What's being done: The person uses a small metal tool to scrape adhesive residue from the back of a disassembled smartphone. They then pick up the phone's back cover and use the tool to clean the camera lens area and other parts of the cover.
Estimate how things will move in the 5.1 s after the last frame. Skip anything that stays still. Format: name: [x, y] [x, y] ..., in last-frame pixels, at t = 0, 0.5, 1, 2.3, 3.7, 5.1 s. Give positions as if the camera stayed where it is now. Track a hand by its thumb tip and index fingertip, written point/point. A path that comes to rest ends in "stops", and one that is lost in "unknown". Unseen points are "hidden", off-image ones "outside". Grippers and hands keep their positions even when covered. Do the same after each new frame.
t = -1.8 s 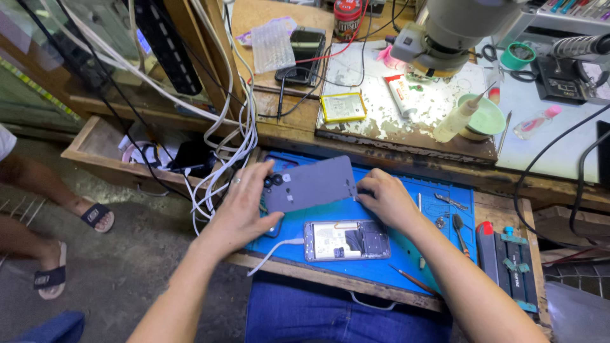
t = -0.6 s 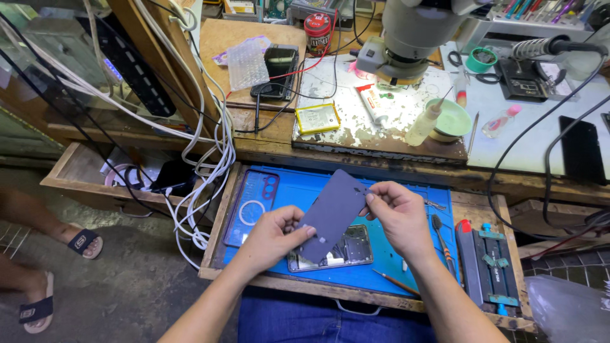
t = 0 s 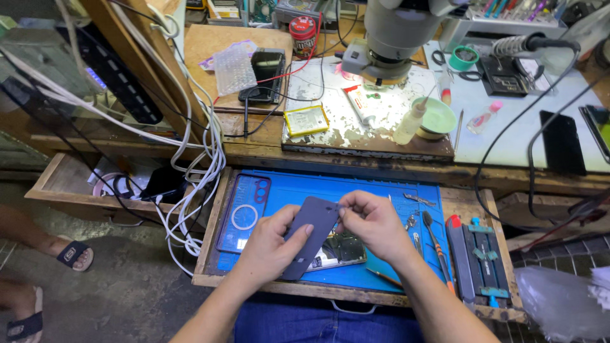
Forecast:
purple-gray phone back cover: [308, 237] [309, 240] [300, 248] [292, 269] [297, 285] [301, 279]
left hand: [311, 227]/[310, 218] [313, 227]/[311, 219] [302, 231]/[301, 227] [296, 251]/[299, 235] [305, 264]/[312, 248] [312, 256]/[319, 241]
right hand: [340, 212]/[338, 212] [331, 214]/[330, 213] [324, 217]/[321, 215] [311, 233]/[310, 233] [318, 250]/[322, 241] [326, 244]/[325, 230]

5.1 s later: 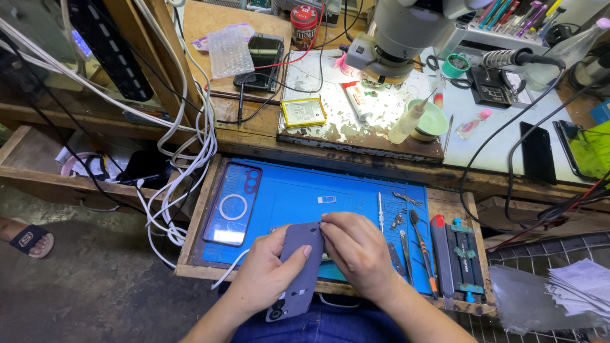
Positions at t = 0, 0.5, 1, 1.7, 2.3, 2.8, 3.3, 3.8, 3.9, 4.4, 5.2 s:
purple-gray phone back cover: [296, 272] [297, 271] [300, 268] [305, 285] [322, 292] [327, 276] [321, 254] [320, 281] [320, 282] [314, 279] [328, 295]
left hand: [308, 248]/[315, 234] [308, 251]/[315, 234] [309, 253]/[311, 246] [318, 261]/[328, 244] [335, 272]/[335, 273] [329, 254]/[333, 241] [287, 242]/[290, 239] [297, 266]/[298, 260] [298, 268]/[298, 263] [291, 267]/[292, 263] [343, 274]/[331, 274]
right hand: [322, 237]/[324, 223] [327, 240]/[328, 234] [368, 230]/[367, 230] [436, 255]/[430, 247] [354, 260]/[358, 251] [372, 246]/[372, 243] [374, 271]/[365, 259] [372, 272]/[366, 256] [373, 271]/[368, 254] [395, 253]/[391, 244] [353, 275]/[352, 267]

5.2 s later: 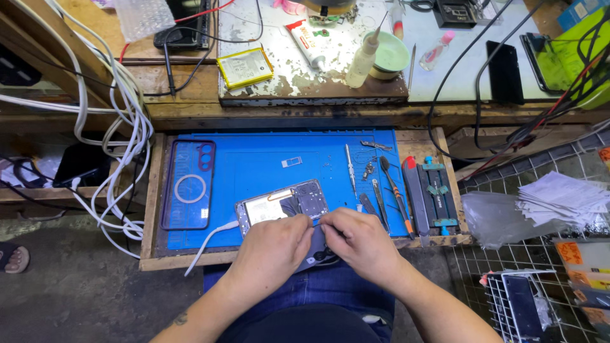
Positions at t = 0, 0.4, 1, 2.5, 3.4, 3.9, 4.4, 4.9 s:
purple-gray phone back cover: [301, 257] [306, 259] [300, 264] [297, 277] [297, 270] stops
left hand: [313, 234]/[301, 235] [313, 237]/[304, 240] [311, 227]/[306, 222] [305, 242]/[305, 219] [307, 240]/[306, 224] [310, 244]/[311, 232] [307, 242]/[306, 234] [309, 236]/[310, 226]
right hand: [325, 231]/[322, 223] [326, 229]/[325, 224] [326, 226]/[323, 223] [319, 222]/[318, 218] [324, 225]/[323, 220] [324, 233]/[327, 225] [325, 232]/[329, 226] [345, 230]/[347, 232]

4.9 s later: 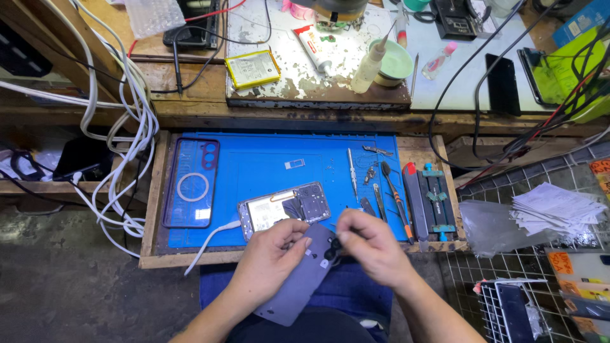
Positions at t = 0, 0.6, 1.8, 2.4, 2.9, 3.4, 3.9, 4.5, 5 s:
purple-gray phone back cover: [299, 275] [319, 268] [326, 260] [325, 272] [320, 282] stops
left hand: [308, 242]/[308, 231] [311, 241]/[310, 233] [311, 239]/[306, 224] [320, 240]/[316, 233] [320, 247]/[318, 241] [322, 253]/[318, 246] [324, 255]/[321, 248] stops
right hand: [343, 236]/[344, 238] [376, 234]/[373, 224] [356, 241]/[351, 227] [341, 249]/[340, 245] [340, 259]/[343, 257] [342, 261]/[344, 265] [358, 249]/[355, 251] [345, 251]/[339, 250] [340, 255]/[345, 255]

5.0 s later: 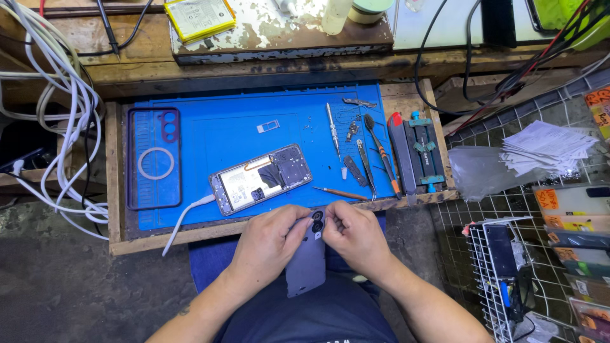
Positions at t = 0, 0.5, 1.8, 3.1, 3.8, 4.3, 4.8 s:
purple-gray phone back cover: [306, 255] [304, 254] [304, 241] [288, 222] [297, 226] [303, 224] [283, 214]
left hand: [309, 224]/[306, 216] [300, 217]/[301, 212] [289, 215]/[292, 207] [252, 192]/[257, 183] [268, 197]/[271, 187] [269, 193]/[272, 183] [244, 186]/[248, 175]
right hand: [327, 220]/[332, 219] [359, 218]/[357, 224] [328, 242]/[330, 239] [376, 233]/[376, 236] [327, 222]/[327, 215] [334, 219]/[339, 216] [366, 224]/[367, 224]

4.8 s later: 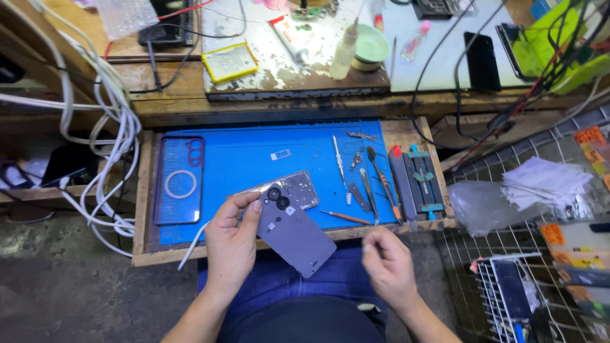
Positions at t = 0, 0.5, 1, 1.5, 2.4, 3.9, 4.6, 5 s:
purple-gray phone back cover: [291, 231] [299, 235] [320, 255] [319, 262] [320, 257] [328, 252] [318, 250] [318, 250]
left hand: [258, 204]/[262, 195] [268, 214]/[274, 198] [298, 226]/[301, 219] [292, 234]/[285, 232] [282, 230]/[280, 229] [284, 240]/[283, 241] [289, 221]/[291, 226] [288, 220]/[287, 226]
right hand: [367, 246]/[367, 246] [403, 258]/[406, 254] [327, 249]/[321, 224] [325, 254]/[321, 232] [328, 248]/[322, 225] [338, 239]/[333, 219] [330, 249]/[330, 229] [327, 252]/[327, 233]

